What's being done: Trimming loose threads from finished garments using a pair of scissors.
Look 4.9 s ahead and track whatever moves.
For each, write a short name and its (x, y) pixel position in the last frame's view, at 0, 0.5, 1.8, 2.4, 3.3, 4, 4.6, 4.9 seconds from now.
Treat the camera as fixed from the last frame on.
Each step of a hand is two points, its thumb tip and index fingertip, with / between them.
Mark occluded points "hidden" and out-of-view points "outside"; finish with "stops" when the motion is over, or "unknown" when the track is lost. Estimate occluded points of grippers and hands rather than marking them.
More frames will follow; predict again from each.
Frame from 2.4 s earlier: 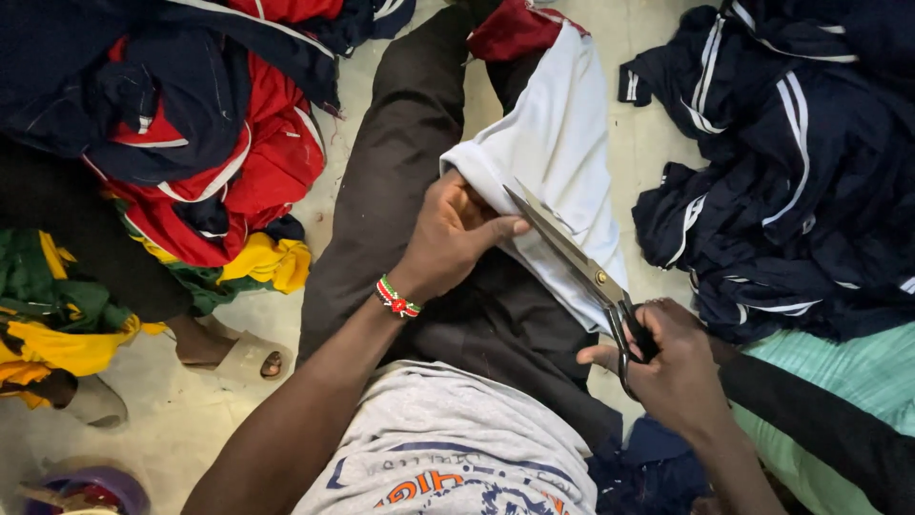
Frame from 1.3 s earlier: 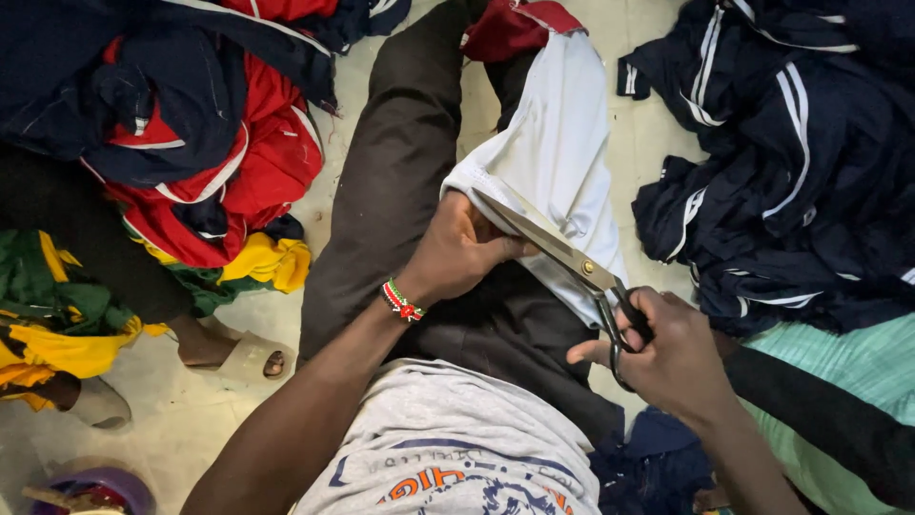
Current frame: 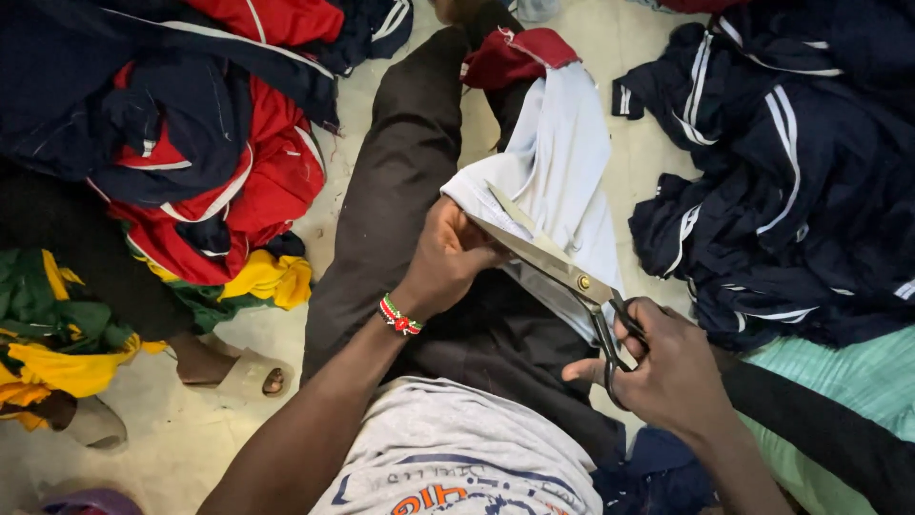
large black-handled scissors: (583, 283) (587, 282) (792, 127) (831, 154) (648, 184) (672, 255) (629, 263) (618, 298)
maroon and white garment: (550, 172) (551, 172) (581, 141) (598, 180) (587, 130) (615, 145) (591, 148) (587, 151)
left hand: (501, 260)/(501, 209) (520, 265)/(516, 212) (500, 141)/(518, 132) (590, 332)/(609, 315) (507, 149)/(507, 168) (561, 226)/(573, 153) (550, 197)/(556, 199) (540, 209)/(543, 210)
right hand: (564, 381)/(623, 344) (574, 369)/(639, 355) (738, 217)/(744, 211) (772, 245)/(788, 236) (614, 268)/(638, 267) (644, 320)/(684, 327) (638, 310)/(631, 337) (670, 362)/(649, 357)

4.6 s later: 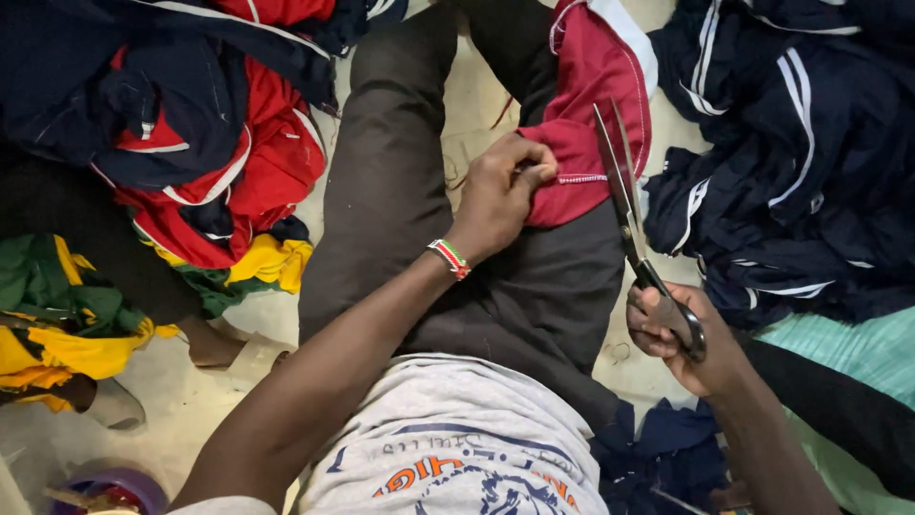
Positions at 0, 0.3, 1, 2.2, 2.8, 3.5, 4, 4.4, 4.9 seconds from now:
large black-handled scissors: (633, 236) (622, 272) (594, 269) (588, 256) (623, 287) (611, 319) (587, 297) (615, 296) (623, 263)
left hand: (550, 168)/(557, 170) (539, 179)/(543, 181) (544, 177)/(543, 182) (538, 183)/(538, 187) (536, 203)/(546, 181) (536, 190)/(536, 193) (529, 194)/(530, 197) (531, 190)/(537, 159) (515, 171)/(517, 169)
right hand: (642, 284)/(635, 312) (675, 337)/(654, 333) (654, 332)/(635, 350) (637, 316)/(620, 334) (673, 349)/(657, 360) (686, 375)/(655, 400) (667, 350)/(637, 374) (646, 370)/(638, 376) (643, 330)/(633, 337)

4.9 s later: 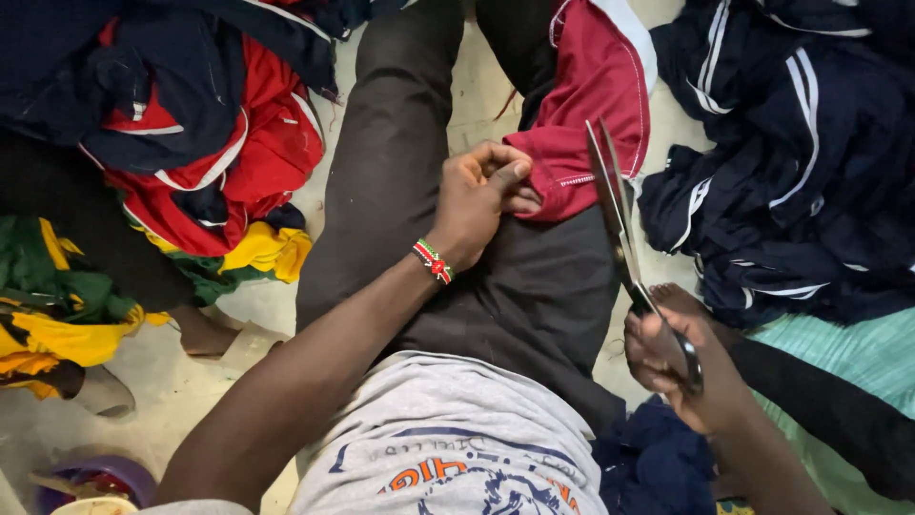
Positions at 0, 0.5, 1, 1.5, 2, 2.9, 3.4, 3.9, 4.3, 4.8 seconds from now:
large black-handled scissors: (628, 262) (614, 249) (615, 251) (619, 246) (622, 250) (604, 284) (587, 270) (612, 259) stops
left hand: (524, 166)/(526, 164) (468, 123)/(474, 119) (512, 140)/(525, 113) (506, 158)/(511, 158) (524, 176)/(530, 174) (519, 174)/(523, 177) (518, 183)/(523, 180) (474, 153)/(479, 136) (504, 187)/(512, 173) (498, 178)/(504, 172)
right hand: (647, 329)/(636, 336) (638, 307)/(620, 324) (630, 310)/(628, 331) (629, 307)/(630, 331) (636, 312)/(632, 331) (656, 343)/(637, 369) (638, 339)/(616, 347) (631, 331)/(621, 339) (634, 325)/(617, 334) (629, 322)/(619, 336)

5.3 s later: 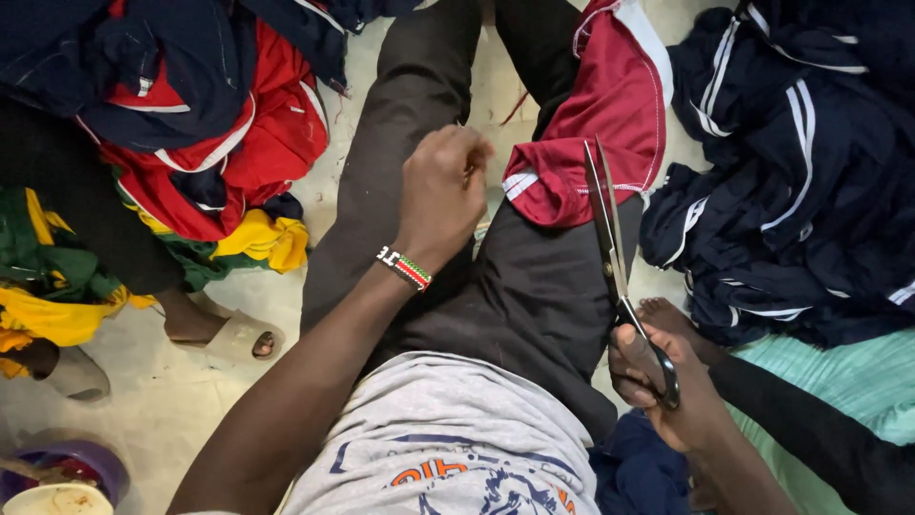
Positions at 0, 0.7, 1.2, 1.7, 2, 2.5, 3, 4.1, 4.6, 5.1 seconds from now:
large black-handled scissors: (615, 269) (613, 265) (617, 264) (669, 169) (675, 112) (706, 98) (669, 81) (636, 76) stops
maroon and white garment: (608, 114) (607, 113) (609, 111) (611, 112) (612, 96) (603, 110) (601, 92) (588, 96) (590, 85) (587, 83)
left hand: (475, 171)/(485, 152) (491, 180)/(496, 180) (478, 186)/(484, 162) (569, 178)/(574, 173) (576, 147)/(586, 162) (564, 136)/(548, 177) (589, 189)/(595, 148) (571, 165)/(579, 152) (544, 161)/(560, 144) (567, 161)/(568, 159)
right hand: (629, 330)/(624, 354) (628, 327)/(623, 350) (621, 328)/(623, 349) (585, 259)/(633, 263) (590, 196)/(618, 195) (620, 177)/(653, 180) (599, 180)/(634, 180) (584, 167)/(611, 171) (586, 166)/(616, 168) (591, 161)/(621, 162)

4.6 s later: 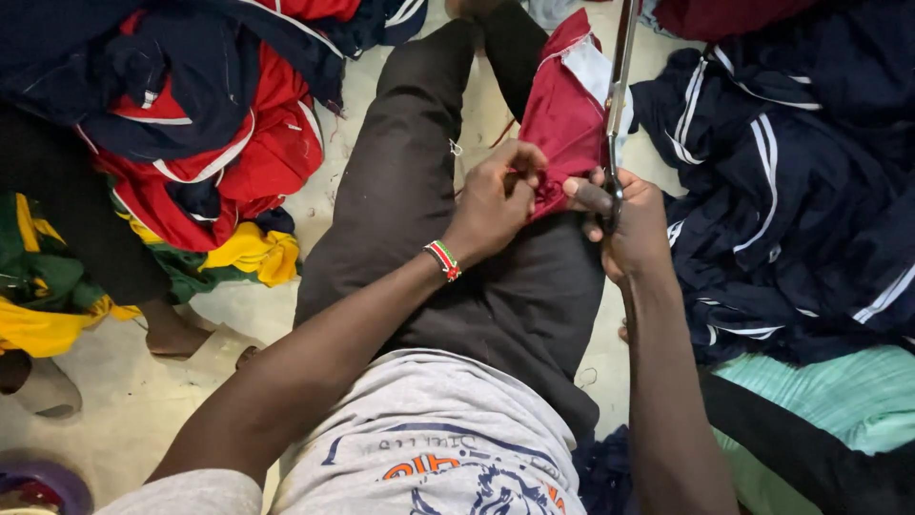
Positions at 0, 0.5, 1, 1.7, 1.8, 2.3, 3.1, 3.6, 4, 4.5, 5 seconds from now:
large black-handled scissors: (615, 107) (613, 104) (617, 106) (615, 109) (614, 108) (629, 124) (654, 249) (653, 249) (656, 255) (657, 241) (607, 282)
left hand: (530, 180)/(545, 165) (551, 181)/(552, 179) (540, 173)/(544, 168) (559, 184)/(575, 160) (560, 181)/(570, 167) (550, 179)/(556, 183) (548, 176)/(549, 178) (544, 181)/(544, 184) (540, 177)/(542, 180) (541, 183)/(541, 184) (528, 194)/(533, 187)
right hand: (568, 186)/(595, 188) (572, 182)/(599, 183) (575, 176)/(601, 181) (577, 182)/(603, 184) (576, 182)/(603, 185) (600, 210)/(634, 210) (696, 329)/(720, 314) (712, 338)/(721, 302) (703, 336)/(725, 314) (697, 320)/(721, 305) (630, 342)/(629, 360)

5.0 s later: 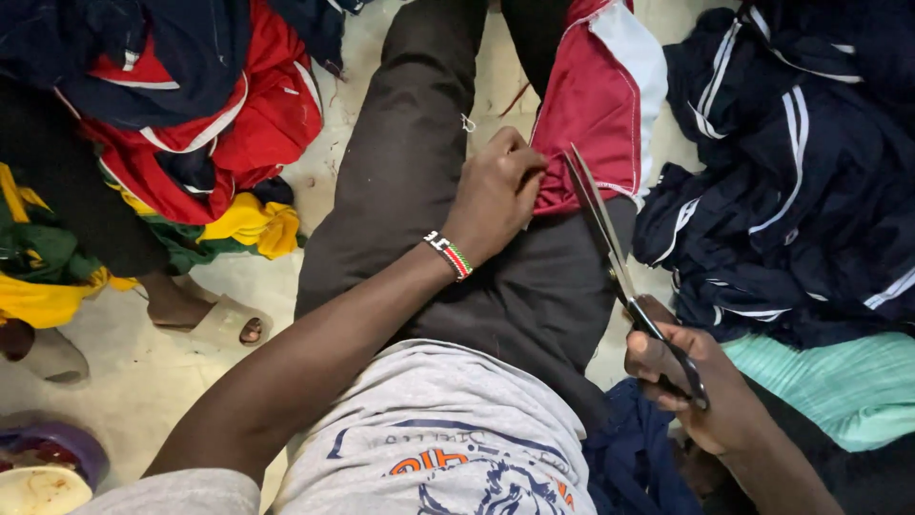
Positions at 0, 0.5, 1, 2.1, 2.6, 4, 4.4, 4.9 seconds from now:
large black-handled scissors: (619, 272) (620, 281) (590, 283) (625, 70) (639, 66) (644, 56) (647, 57) (682, 94)
left hand: (538, 175)/(544, 168) (527, 164)/(532, 160) (527, 160)/(532, 160) (552, 167)/(537, 135) (522, 174)/(532, 122) (510, 119)/(516, 120) (509, 82)/(506, 130) (585, 207)/(586, 190)
right hand: (641, 338)/(638, 354) (668, 351)/(641, 371) (649, 334)/(625, 371) (577, 146)/(600, 165) (580, 138)/(605, 160) (584, 130)/(607, 152) (593, 133)/(610, 146) (605, 165)/(628, 176)

